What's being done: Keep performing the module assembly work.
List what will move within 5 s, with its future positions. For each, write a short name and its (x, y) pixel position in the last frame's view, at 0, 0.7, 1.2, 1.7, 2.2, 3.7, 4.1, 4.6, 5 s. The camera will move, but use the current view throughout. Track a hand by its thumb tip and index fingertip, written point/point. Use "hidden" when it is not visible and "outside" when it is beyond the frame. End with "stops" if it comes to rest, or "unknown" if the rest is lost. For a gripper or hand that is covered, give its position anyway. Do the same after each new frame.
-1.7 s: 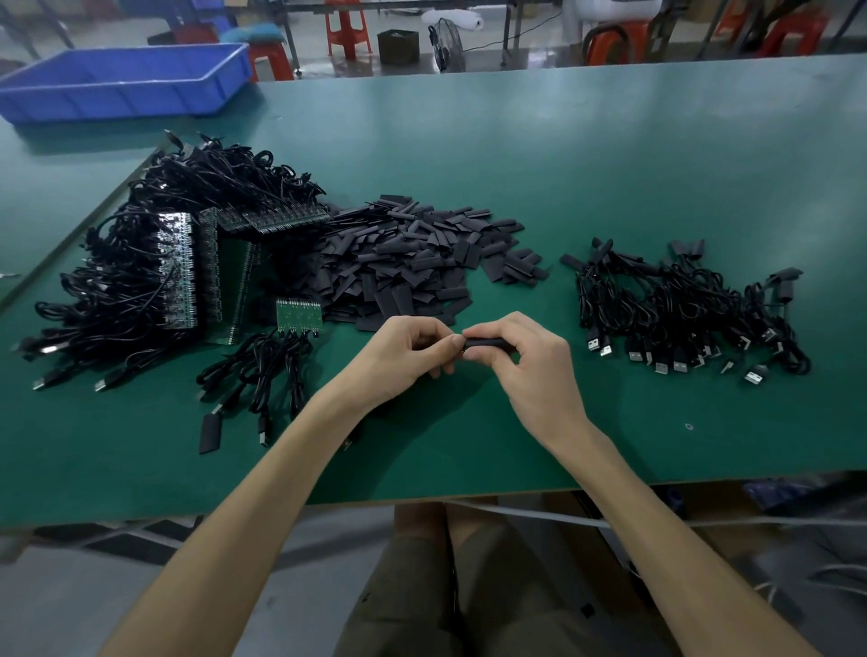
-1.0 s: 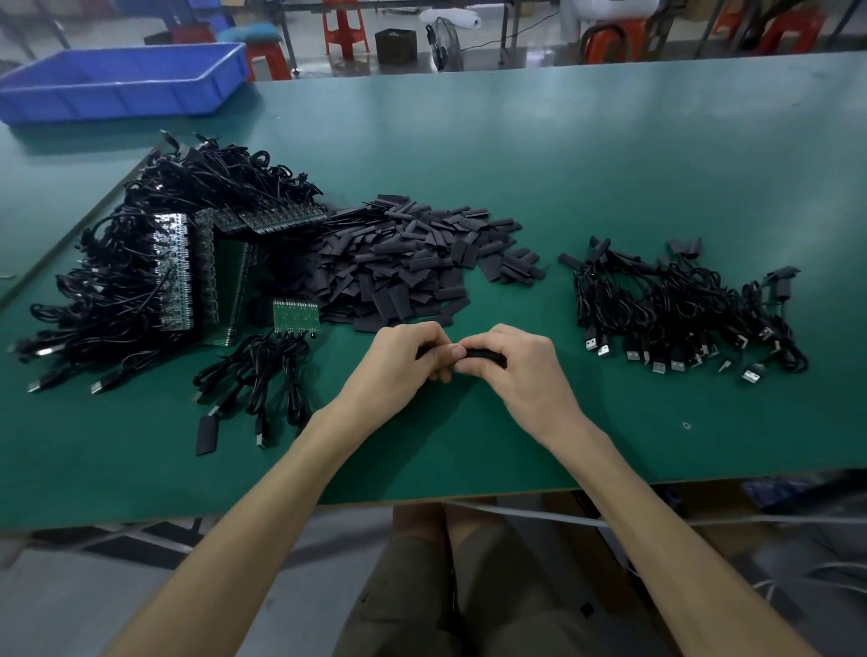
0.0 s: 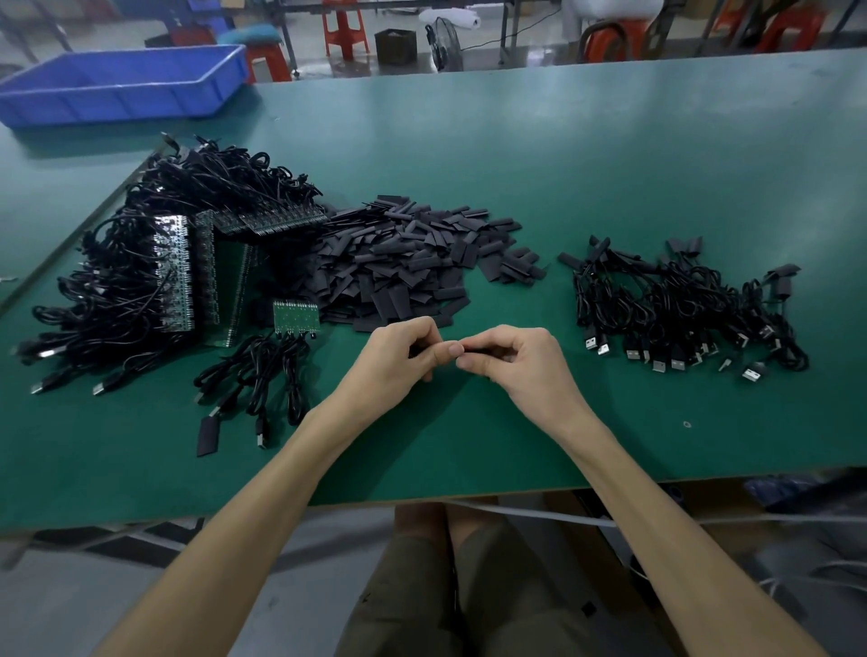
black USB cable with small circuit board: (419, 348) (415, 353) (412, 355) (414, 352) (408, 348) (441, 375) (539, 263) (565, 312) (593, 311)
flat black sleeve: (475, 350) (465, 352) (463, 352) (464, 348) (461, 336) (488, 287) (554, 183) (557, 259) (576, 259)
left hand: (460, 342)/(437, 360) (443, 347)/(446, 356) (447, 351)/(447, 359) (446, 348)/(449, 358) (436, 340)/(437, 350) (466, 298)/(469, 321) (540, 202)/(549, 220) (533, 288)/(540, 290) (575, 313)/(587, 291)
right hand: (457, 363)/(453, 345) (457, 364)/(456, 349) (456, 360)/(456, 351) (459, 355)/(457, 346) (483, 327)/(470, 323) (510, 310)/(494, 308) (475, 337)/(466, 336) (475, 351)/(465, 364) (485, 360)/(472, 368)

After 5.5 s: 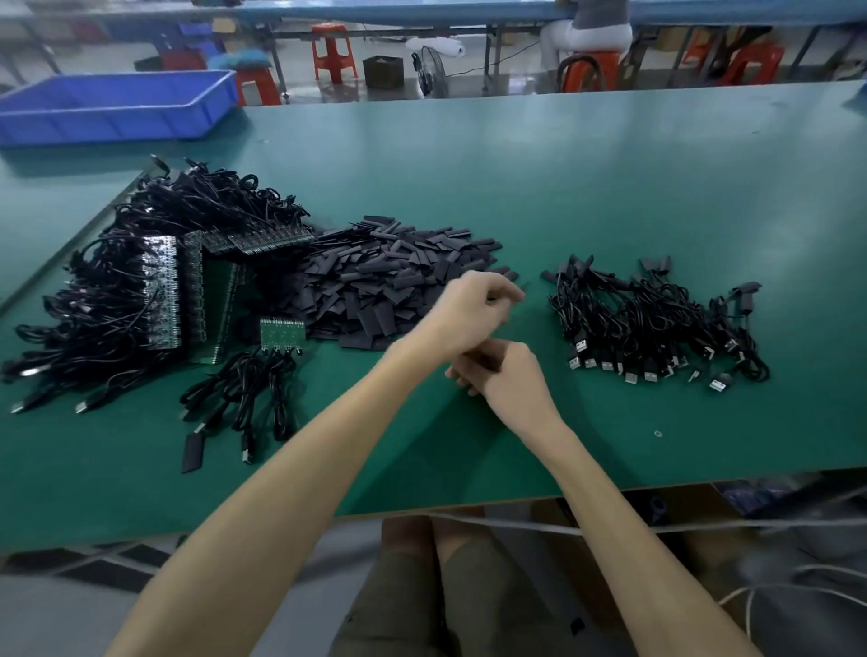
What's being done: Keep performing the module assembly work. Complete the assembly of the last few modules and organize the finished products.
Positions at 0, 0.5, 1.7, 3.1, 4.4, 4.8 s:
green circuit board strip with attached cables: (253, 377) (280, 389) (409, 401) (236, 369) stops
black USB cable with small circuit board: hidden hidden hidden (441, 353) (395, 356) (397, 360)
left hand: (497, 303)/(520, 299) (319, 346)/(306, 340) (445, 358)/(439, 354) (463, 351)/(453, 369) (426, 344)/(406, 361) (426, 351)/(414, 362)
right hand: (461, 361)/(449, 366) (454, 359)/(444, 357) (455, 363)/(466, 368) (469, 338)/(470, 335) (429, 370)/(448, 344) (447, 368)/(453, 344)

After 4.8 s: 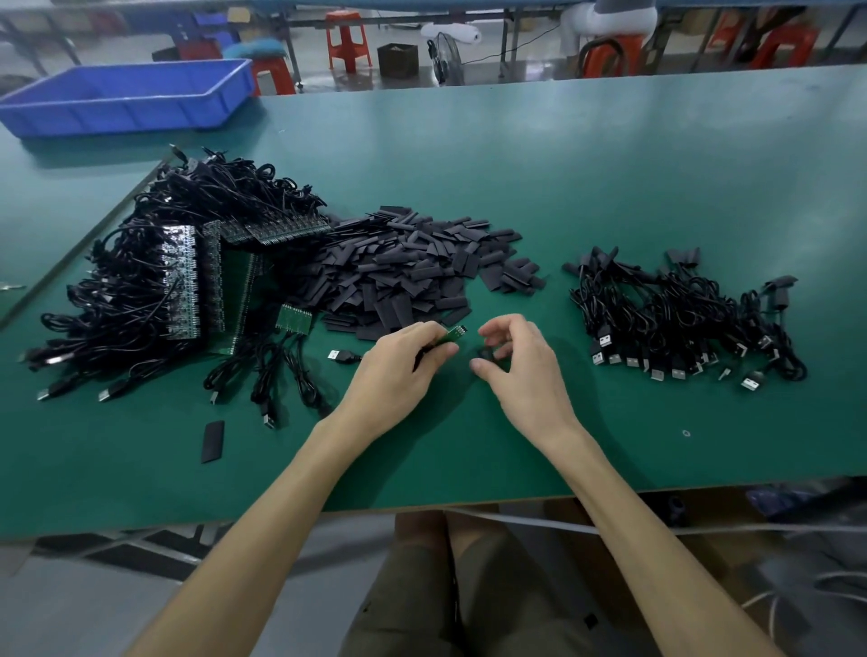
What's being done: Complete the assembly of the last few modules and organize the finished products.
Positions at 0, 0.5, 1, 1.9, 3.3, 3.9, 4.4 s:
black USB cable with small circuit board: (424, 354) (434, 370) (431, 363) (430, 355) (436, 361) (436, 362) (441, 367)
left hand: (453, 344)/(442, 355) (481, 373)/(462, 365) (468, 357)/(464, 357) (446, 336)/(444, 364) (433, 340)/(425, 367) (444, 344)/(432, 372) (449, 348)/(441, 372)
right hand: (473, 362)/(481, 337) (482, 337)/(489, 339) (480, 334)/(487, 347) (485, 343)/(486, 332) (474, 366)/(476, 354) (470, 367)/(474, 353) (463, 377)/(466, 361)

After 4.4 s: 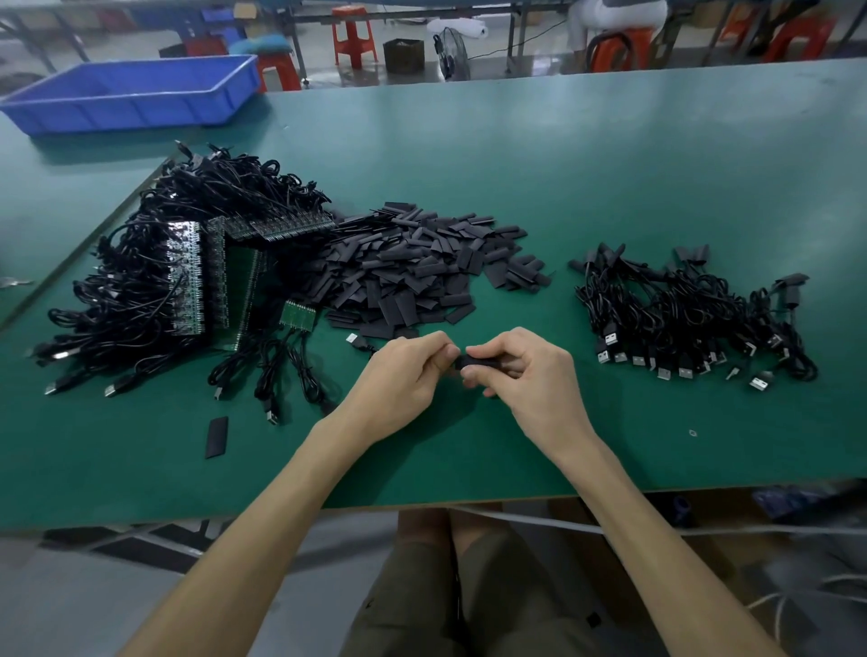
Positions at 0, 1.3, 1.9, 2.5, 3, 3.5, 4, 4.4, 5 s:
black USB cable with small circuit board: (444, 363) (425, 357) (429, 358) (431, 357) (432, 360) (430, 359) (436, 360) (444, 353) (438, 350)
left hand: (453, 345)/(445, 369) (453, 349)/(457, 351) (452, 347)/(454, 356) (452, 342)/(455, 356) (456, 345)/(458, 358) (461, 347)/(460, 351) (450, 362)/(451, 367) (455, 352)/(458, 353) (450, 349)/(449, 354)
right hand: (467, 374)/(470, 357) (469, 365)/(471, 343) (472, 358)/(473, 341) (475, 356)/(478, 341) (476, 357)/(478, 345) (474, 355)/(478, 340) (465, 370)/(465, 352) (472, 357)/(473, 341) (469, 357)/(476, 328)

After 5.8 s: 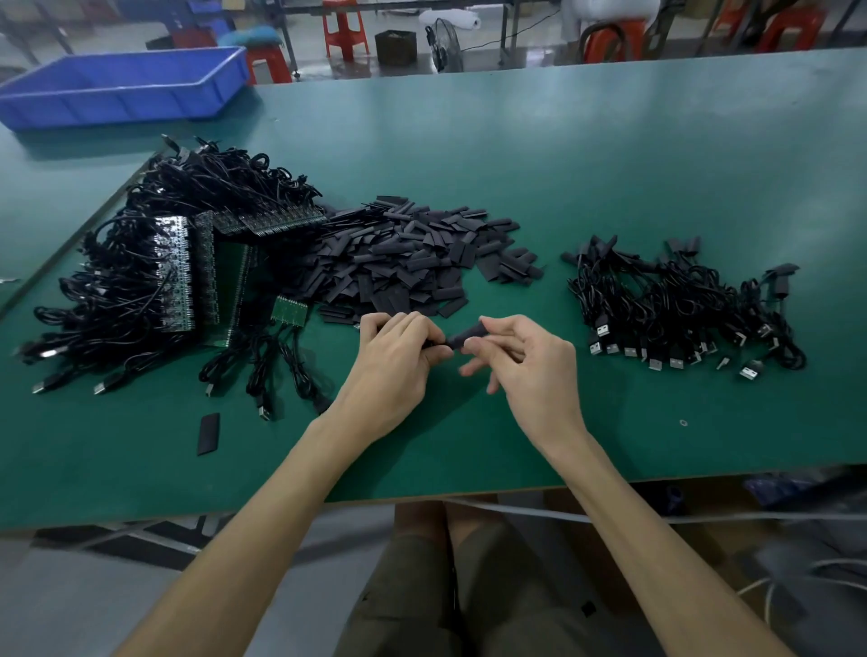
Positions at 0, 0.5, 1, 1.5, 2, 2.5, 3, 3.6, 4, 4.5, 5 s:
black USB cable with small circuit board: (431, 344) (444, 339) (443, 350) (448, 345) (448, 353) (455, 353) (453, 344) (453, 349) (456, 347) (447, 348) (451, 353)
flat black sleeve: (466, 336) (465, 339) (464, 351) (466, 345) (464, 357) (469, 355) (465, 348) (462, 352) (470, 352) (472, 352) (477, 360)
left hand: (444, 342)/(435, 346) (439, 334)/(440, 337) (420, 344)/(435, 349) (443, 333)/(438, 344) (435, 332)/(434, 347) (442, 333)/(444, 345) (435, 334)/(444, 334) (432, 340)/(446, 339) (439, 341)/(444, 339) (439, 345)/(440, 348) (443, 349)/(447, 357)
right hand: (473, 342)/(481, 326) (465, 338)/(468, 336) (458, 356)/(454, 354) (462, 347)/(457, 350) (459, 356)/(457, 368) (465, 358)/(466, 364) (467, 348)/(462, 361) (463, 353)/(460, 366) (466, 332)/(454, 362) (460, 357)/(460, 341) (466, 357)/(465, 345)

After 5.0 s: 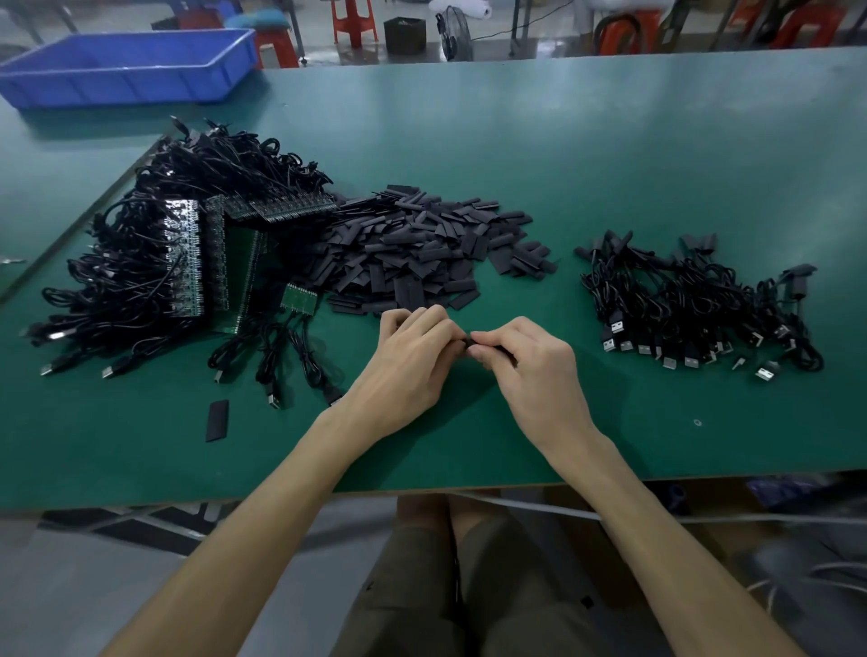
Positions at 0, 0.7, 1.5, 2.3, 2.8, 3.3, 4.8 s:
black USB cable with small circuit board: (462, 341) (460, 346) (429, 334) (445, 355) (461, 352) (450, 344) (468, 359)
flat black sleeve: (489, 350) (490, 349) (474, 334) (479, 332) (480, 329) (488, 318) (492, 303)
left hand: (454, 338)/(458, 346) (454, 342)/(457, 348) (451, 329)/(453, 337) (473, 355)/(471, 359) (467, 347)/(461, 357) (481, 348)/(469, 343) (469, 318)/(467, 314)
right hand: (477, 346)/(477, 334) (475, 351)/(473, 340) (474, 338)/(482, 330) (477, 335)/(481, 339) (473, 333)/(482, 344) (479, 329)/(478, 327) (512, 312)/(506, 314)

